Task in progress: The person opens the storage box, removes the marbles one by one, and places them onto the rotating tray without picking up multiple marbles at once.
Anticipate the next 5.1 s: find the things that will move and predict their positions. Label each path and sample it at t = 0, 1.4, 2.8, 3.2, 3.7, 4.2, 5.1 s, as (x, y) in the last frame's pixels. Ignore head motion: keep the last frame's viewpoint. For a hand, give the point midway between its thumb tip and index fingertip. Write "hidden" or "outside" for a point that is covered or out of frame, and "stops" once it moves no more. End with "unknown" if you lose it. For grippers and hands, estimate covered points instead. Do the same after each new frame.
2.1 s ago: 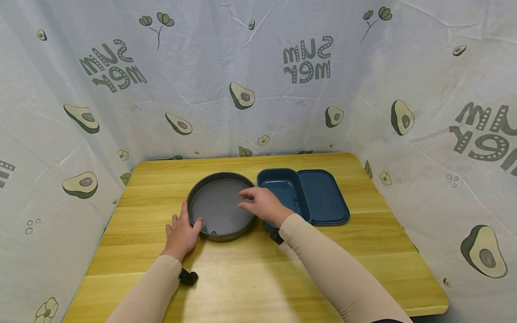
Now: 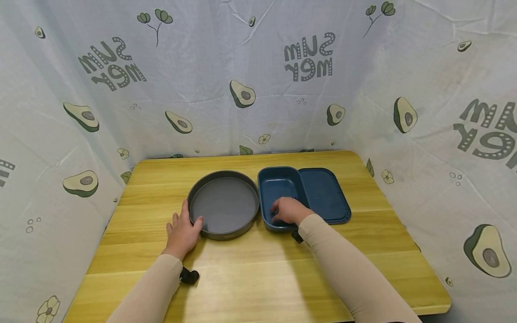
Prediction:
small glass marble: hidden hidden (272, 201) (265, 195) (257, 193) (248, 194) (235, 199)
right hand: (281, 219) (283, 227) (280, 205) (273, 197) (264, 195) (255, 197) (242, 202)

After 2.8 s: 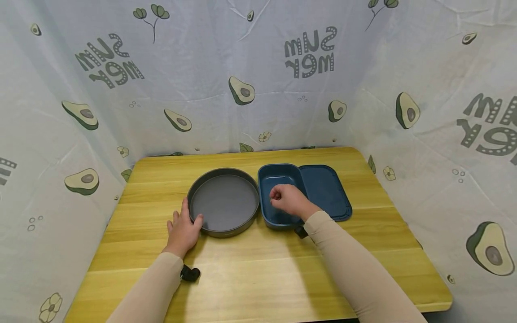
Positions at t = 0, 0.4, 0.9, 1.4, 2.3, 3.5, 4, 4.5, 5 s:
small glass marble: (272, 198) (265, 193) (256, 191) (248, 192) (235, 197) (208, 227) (208, 227) hidden hidden
right hand: (280, 203) (273, 195) (264, 193) (255, 195) (242, 200) (245, 193) (266, 187) (276, 198) (277, 217)

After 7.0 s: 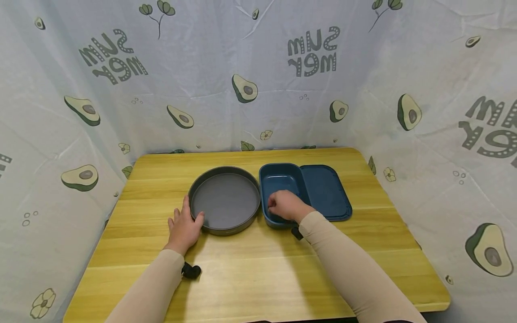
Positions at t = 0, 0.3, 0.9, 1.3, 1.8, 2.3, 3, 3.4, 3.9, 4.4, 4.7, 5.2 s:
small glass marble: (270, 209) (267, 206) (265, 203) (261, 200) (250, 199) (242, 194) (238, 194) (234, 195) (234, 196) (233, 196) (231, 196) (224, 196)
right hand: (278, 211) (276, 208) (274, 206) (272, 206) (268, 205) (262, 202) (252, 201) (248, 201) stops

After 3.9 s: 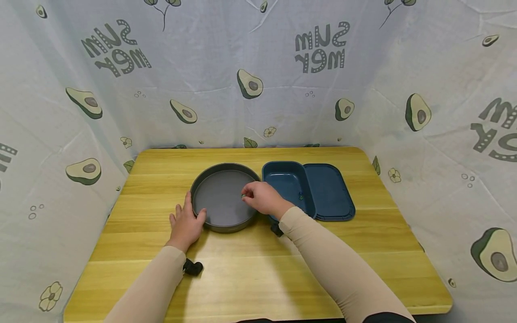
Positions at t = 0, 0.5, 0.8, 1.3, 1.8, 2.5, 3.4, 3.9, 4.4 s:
small glass marble: (243, 196) (242, 197) (240, 197) (231, 196) (226, 194) (211, 214) stops
right hand: (251, 200) (251, 200) (251, 201) (250, 201) (248, 201) (267, 188) (307, 191) (308, 195) (308, 196)

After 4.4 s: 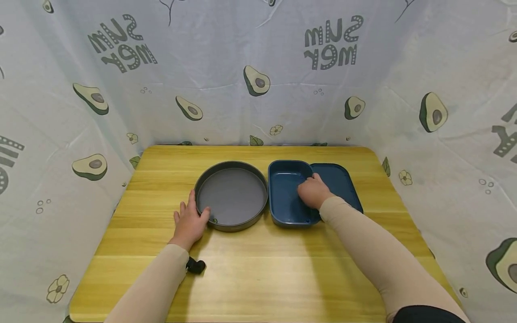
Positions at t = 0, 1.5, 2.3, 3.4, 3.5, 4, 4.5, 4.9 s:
small glass marble: hidden (267, 189) (246, 190) (234, 190) stops
right hand: (314, 196) (275, 191) (253, 194) (241, 194) stops

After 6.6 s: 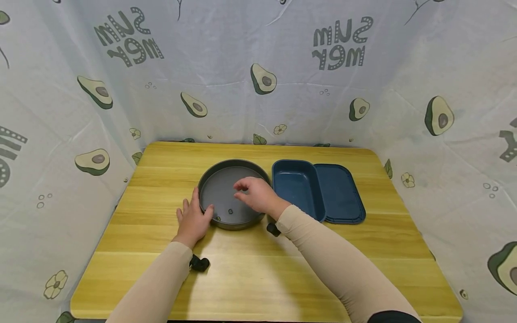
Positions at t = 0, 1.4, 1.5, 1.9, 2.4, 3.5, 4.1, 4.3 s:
small glass marble: hidden hidden hidden hidden (301, 200) (275, 194) (271, 196) (270, 195)
right hand: (243, 193) (321, 212) (321, 211) (321, 209) (316, 204) (284, 198) (280, 199) (279, 199)

